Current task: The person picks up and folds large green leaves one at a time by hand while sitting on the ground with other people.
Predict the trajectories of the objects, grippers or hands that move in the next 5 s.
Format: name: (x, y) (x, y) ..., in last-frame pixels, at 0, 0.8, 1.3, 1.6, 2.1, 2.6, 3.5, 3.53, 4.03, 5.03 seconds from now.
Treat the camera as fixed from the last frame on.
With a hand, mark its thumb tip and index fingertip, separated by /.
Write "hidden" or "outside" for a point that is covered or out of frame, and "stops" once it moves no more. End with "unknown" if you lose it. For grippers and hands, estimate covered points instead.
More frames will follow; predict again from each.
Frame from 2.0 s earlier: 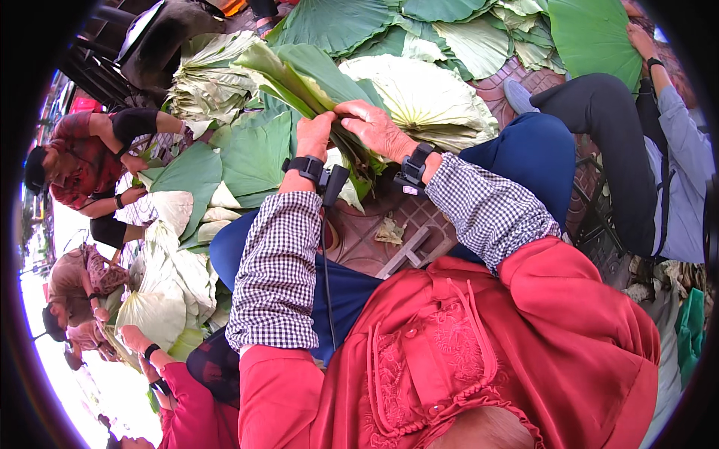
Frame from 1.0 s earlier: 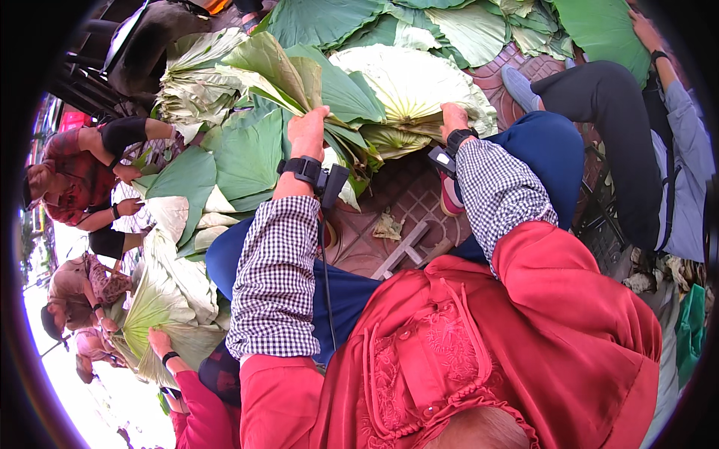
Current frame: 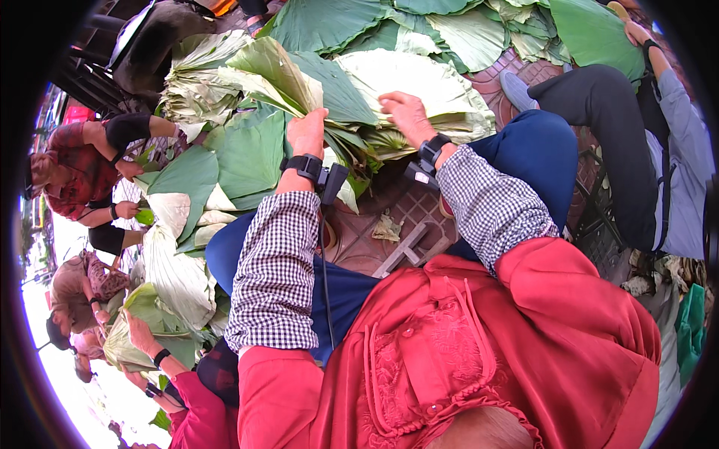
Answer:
bunch of folded lotus leaves: (301, 92) (304, 96) (301, 92) (300, 83) (299, 86) (241, 117) (236, 163) stops
left hand: (322, 107)/(314, 113) (323, 110)/(314, 114) (328, 110)/(320, 114) (336, 107)/(328, 105) (342, 102)/(338, 108) (238, 100)/(233, 100) (163, 130)/(180, 123) (179, 112)/(196, 107) (300, 70)/(306, 73) (322, 75)/(324, 78)
right hand: (384, 102)/(379, 99) (430, 98)/(429, 94) (413, 84)/(419, 75) (357, 117)/(345, 94) (361, 137)/(344, 119) (381, 119)/(369, 106) (423, 85)/(419, 90) (425, 88)/(422, 94) (435, 118)/(430, 126) (421, 102)/(425, 101)

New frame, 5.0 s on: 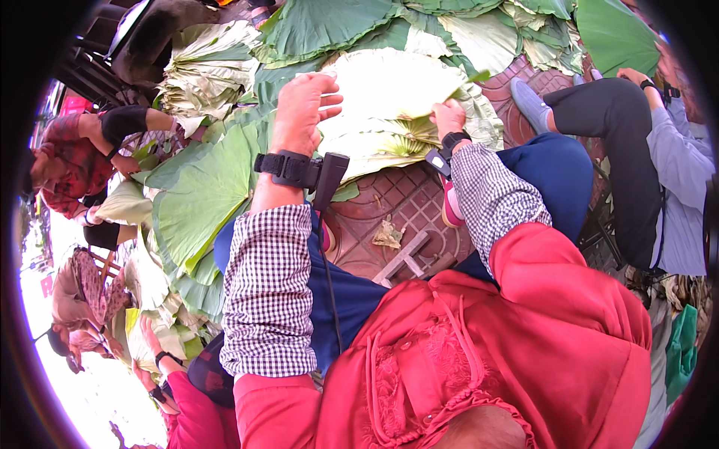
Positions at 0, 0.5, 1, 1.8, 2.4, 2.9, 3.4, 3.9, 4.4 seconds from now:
bunch of folded lotus leaves: (395, 88) (335, 62) (323, 73) (336, 70) (367, 53) (347, 72) (344, 69) (326, 66) (323, 70)
left hand: (334, 75)/(335, 78) (341, 95)/(334, 102) (314, 93)/(320, 98) (327, 89)/(328, 95) (357, 88)/(355, 92) (314, 99)/(318, 108) (327, 93)/(327, 100) (349, 92)/(345, 100) (327, 97)/(322, 101)
right hand: (432, 106)/(436, 105) (351, 125)/(350, 117) (448, 137)/(446, 140) (442, 143)/(444, 142) (359, 107)/(358, 95) (435, 128)/(434, 122) (445, 125)/(450, 118) (352, 120)/(345, 105) (438, 130)/(438, 127)

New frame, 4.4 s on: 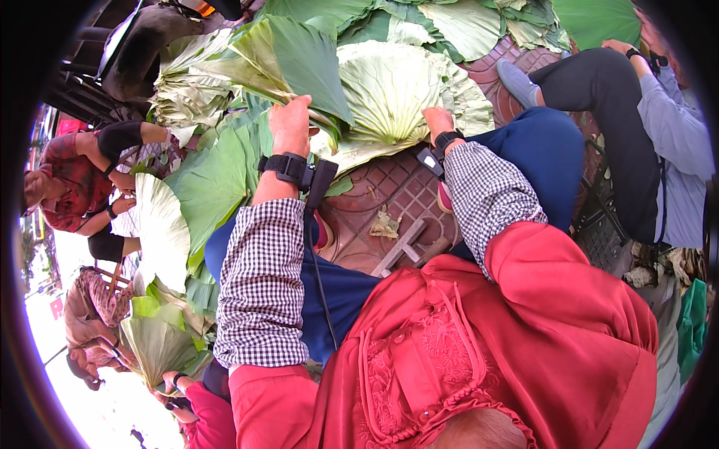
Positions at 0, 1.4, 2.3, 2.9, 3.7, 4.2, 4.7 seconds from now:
bunch of folded lotus leaves: (290, 70) (285, 70) (264, 75) (273, 80) (276, 87) (280, 85) (273, 92)
left hand: (305, 94)/(302, 99) (309, 96)/(302, 98) (301, 101)/(294, 105) (301, 103)/(293, 109) (289, 102)/(282, 111) (290, 108)/(287, 114) (285, 115)/(283, 122)
right hand: (425, 117)/(425, 114) (417, 115)/(419, 111) (334, 121)/(329, 113) (414, 109)/(420, 107) (358, 108)/(354, 101) (416, 93)/(420, 87) (397, 78)/(399, 72)

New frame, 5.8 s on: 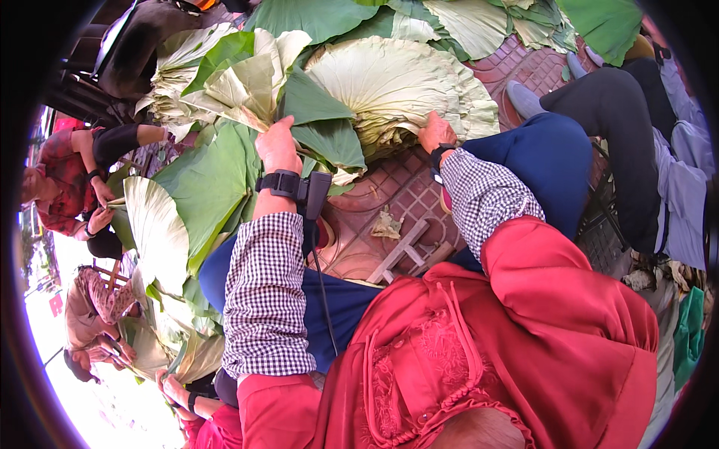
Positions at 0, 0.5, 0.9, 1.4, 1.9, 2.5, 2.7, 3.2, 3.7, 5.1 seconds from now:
bunch of folded lotus leaves: (275, 95) (272, 95) (275, 91) (272, 96) (279, 95) (270, 92) (281, 85) (288, 86) (273, 94) (277, 92)
left hand: (288, 114)/(279, 116) (289, 114)/(280, 119) (295, 110)/(286, 117) (295, 117)/(289, 124) (296, 120)/(289, 123) (296, 111)/(289, 114) (309, 105)/(300, 112) (296, 114)/(289, 119) stops
right hand: (425, 126)/(431, 119) (430, 95)/(431, 93) (380, 75)/(375, 75) (315, 137)/(308, 136) (426, 118)/(431, 106) (341, 102)/(330, 92) (314, 138)/(310, 129) (422, 100)/(421, 96) (430, 94)/(433, 88) (414, 113)/(420, 110)

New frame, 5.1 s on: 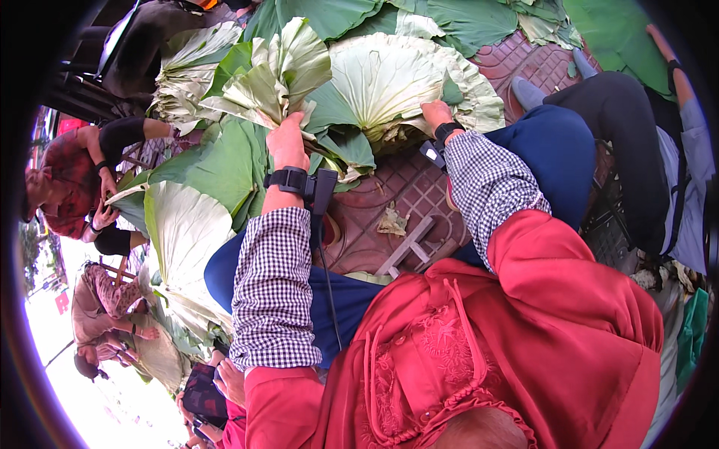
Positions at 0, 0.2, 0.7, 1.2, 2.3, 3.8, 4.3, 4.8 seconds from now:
bunch of folded lotus leaves: (283, 90) (282, 87) (278, 86) (290, 86) (284, 87) (199, 254) (196, 218) (196, 218)
left hand: (299, 109)/(297, 114) (297, 107)/(297, 115) (306, 106)/(302, 117) (299, 113)/(292, 120) (313, 109)/(303, 118) (215, 283)/(229, 275) (152, 175)/(168, 157) (266, 86)/(276, 84)
right hand: (420, 110)/(425, 107) (410, 90)/(416, 81) (315, 138)/(305, 129) (405, 116)/(405, 106) (322, 139)/(314, 130) (405, 52)/(397, 52) (414, 73)/(409, 75) (416, 118)/(416, 118)

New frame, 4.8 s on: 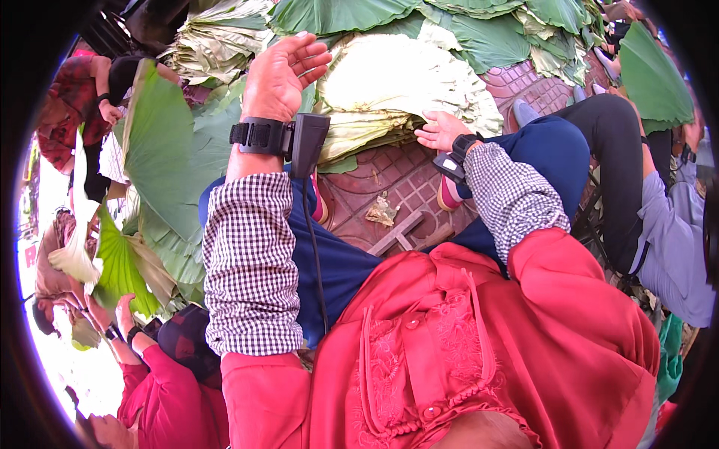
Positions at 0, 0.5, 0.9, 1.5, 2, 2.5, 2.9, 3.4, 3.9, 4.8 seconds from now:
small bunch of folded lotus leaves: (388, 76) (375, 67) (394, 71) (400, 73) (393, 70) (407, 62) (350, 41) (320, 33) (330, 38) (328, 45)
left hand: (302, 35)/(311, 38) (340, 51)/(336, 55) (348, 73)/(341, 75) (353, 59)/(351, 63) (349, 66)/(344, 71) (363, 72)/(351, 74) (324, 68)/(323, 74) (288, 54)/(294, 61) (310, 69)/(304, 72) (307, 69)/(301, 69)
right hand: (426, 113)/(425, 114) (412, 90)/(415, 78) (424, 103)/(425, 98) (433, 118)/(426, 121) (426, 98)/(428, 90) (411, 90)/(413, 78) (354, 104)/(347, 96) (443, 111)/(439, 117) (397, 89)/(396, 75) (424, 104)/(422, 103)

